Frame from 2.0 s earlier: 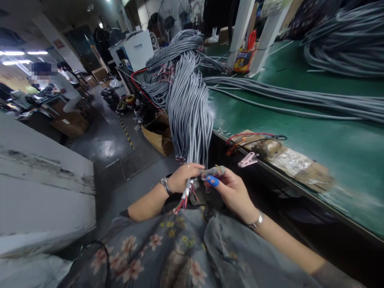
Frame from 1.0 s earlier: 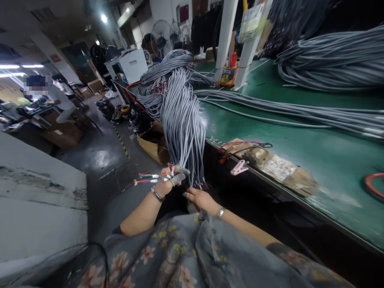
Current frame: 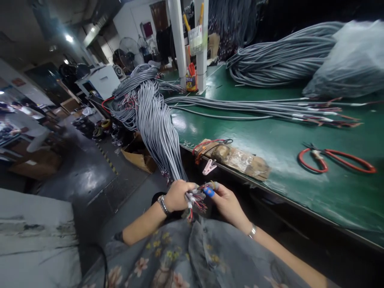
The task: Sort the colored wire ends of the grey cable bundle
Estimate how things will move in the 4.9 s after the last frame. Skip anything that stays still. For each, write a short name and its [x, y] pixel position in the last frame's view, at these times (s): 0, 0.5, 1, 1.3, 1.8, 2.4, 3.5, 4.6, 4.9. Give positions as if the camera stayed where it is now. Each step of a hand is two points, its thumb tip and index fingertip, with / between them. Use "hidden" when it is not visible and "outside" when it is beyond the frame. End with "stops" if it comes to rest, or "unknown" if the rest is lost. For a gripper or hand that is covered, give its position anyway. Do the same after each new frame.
bunch of grey cables with colored wire ends: [194, 198] [183, 182] [188, 183] [193, 189] [183, 183] [184, 184] [190, 176] [188, 181] [188, 182]
left hand: [199, 198]/[195, 199] [201, 182]/[196, 191] [203, 188]/[195, 190] [202, 199]/[196, 199] [197, 180]/[193, 191] [203, 188]/[195, 195] [208, 185]/[199, 189] [203, 182]/[199, 191] [205, 180]/[200, 190]
right hand: [204, 189]/[204, 190] [207, 183]/[204, 188] [199, 182]/[199, 187] [198, 185]/[199, 188] [201, 186]/[202, 191] [199, 181]/[200, 185] [214, 164]/[208, 174] [213, 163]/[206, 167] [218, 163]/[208, 172]

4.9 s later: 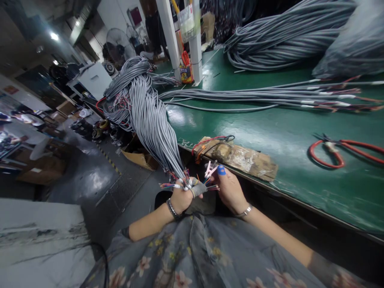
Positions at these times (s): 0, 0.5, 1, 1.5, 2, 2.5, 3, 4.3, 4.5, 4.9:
bunch of grey cables with colored wire ends: [188, 186] [188, 186] [188, 189] [189, 186] [186, 191] [189, 187] [188, 188] [185, 192] [188, 194] [192, 194]
left hand: [206, 184]/[201, 193] [208, 184]/[200, 195] [206, 184]/[200, 196] [208, 183]/[200, 192] [204, 187]/[200, 197] [204, 180]/[201, 192] [204, 183]/[201, 194] [202, 185]/[197, 194] [201, 191]/[196, 197] [204, 197]/[198, 203]
right hand: [219, 165]/[209, 174] [216, 161]/[206, 166] [215, 165]/[207, 169] [215, 163]/[207, 166] [216, 165]/[207, 167] [215, 166]/[205, 167] [217, 164]/[207, 167] [220, 166]/[205, 171] [208, 182]/[202, 185] [205, 191]/[203, 189]

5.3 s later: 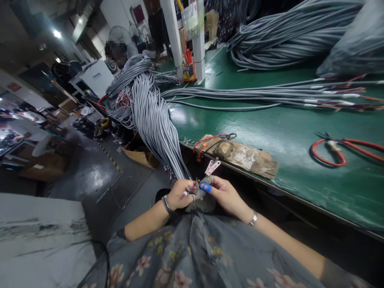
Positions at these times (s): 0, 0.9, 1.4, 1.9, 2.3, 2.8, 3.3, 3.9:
bunch of grey cables with colored wire ends: [192, 190] [187, 184] [184, 182] [184, 182] [183, 178] [188, 174] stops
left hand: [206, 193]/[202, 200] [204, 187]/[199, 194] [200, 180]/[198, 190] [199, 180]/[197, 191] [200, 183]/[199, 189] [209, 183]/[204, 186] [209, 184]/[202, 188] [207, 181]/[203, 190]
right hand: [201, 186]/[202, 187] [200, 181]/[204, 184] [201, 179]/[201, 181] [202, 178]/[204, 182] [218, 165]/[208, 170] [217, 160]/[209, 166] [217, 160]/[208, 166] [216, 163]/[207, 167]

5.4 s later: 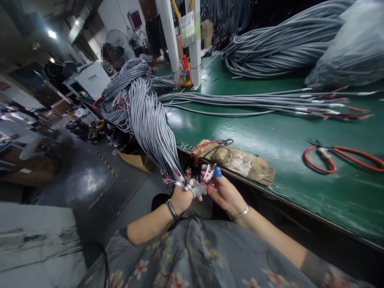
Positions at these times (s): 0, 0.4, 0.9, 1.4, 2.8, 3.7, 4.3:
bunch of grey cables with colored wire ends: [188, 185] [183, 188] [187, 190] [191, 191] [189, 185] [187, 186] [185, 194]
left hand: [208, 185]/[200, 196] [202, 188]/[198, 199] [207, 190]/[199, 198] [205, 194]/[200, 201] [209, 187]/[203, 197] [207, 185]/[203, 196] [205, 193]/[201, 201]
right hand: [215, 168]/[206, 169] [219, 167]/[207, 170] [202, 188]/[202, 187] [200, 188]/[202, 190] [218, 167]/[205, 169] [215, 168]/[202, 170] [213, 180]/[202, 184]

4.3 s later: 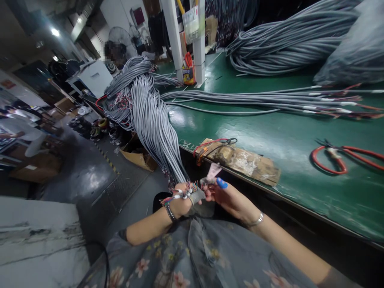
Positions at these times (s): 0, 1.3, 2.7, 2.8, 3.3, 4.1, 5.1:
bunch of grey cables with colored wire ends: [187, 193] [186, 190] [187, 189] [187, 188] [191, 185] [188, 187] [175, 194]
left hand: [207, 192]/[203, 200] [208, 190]/[202, 199] [210, 188]/[205, 199] [208, 187]/[205, 197] [210, 184]/[205, 195] [207, 182]/[203, 190] [192, 193]/[198, 193]
right hand: [216, 179]/[205, 183] [205, 187]/[206, 190] [222, 165]/[209, 170] [218, 166]/[208, 169] [218, 167]/[206, 170] [218, 168]/[208, 170] [221, 180]/[213, 183]

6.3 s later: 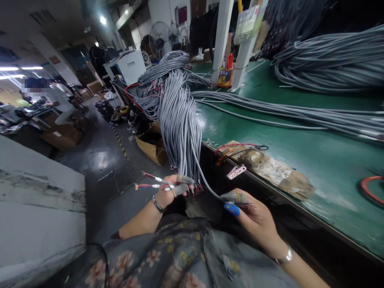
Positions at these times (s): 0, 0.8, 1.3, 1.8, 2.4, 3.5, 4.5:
bunch of grey cables with colored wire ends: [171, 185] [205, 194] [207, 196] [197, 176] [200, 180] stops
left hand: [188, 184]/[193, 182] [212, 195]/[216, 193] [215, 199]/[211, 197] [220, 183]/[212, 188] [221, 188]/[209, 189] [220, 185]/[207, 190] [222, 189]/[207, 193]
right hand: [223, 203]/[221, 204] [224, 188]/[222, 187] [217, 186]/[222, 191] [219, 187]/[217, 191] [215, 183]/[215, 182] [216, 181]/[213, 183] [214, 181]/[214, 186]

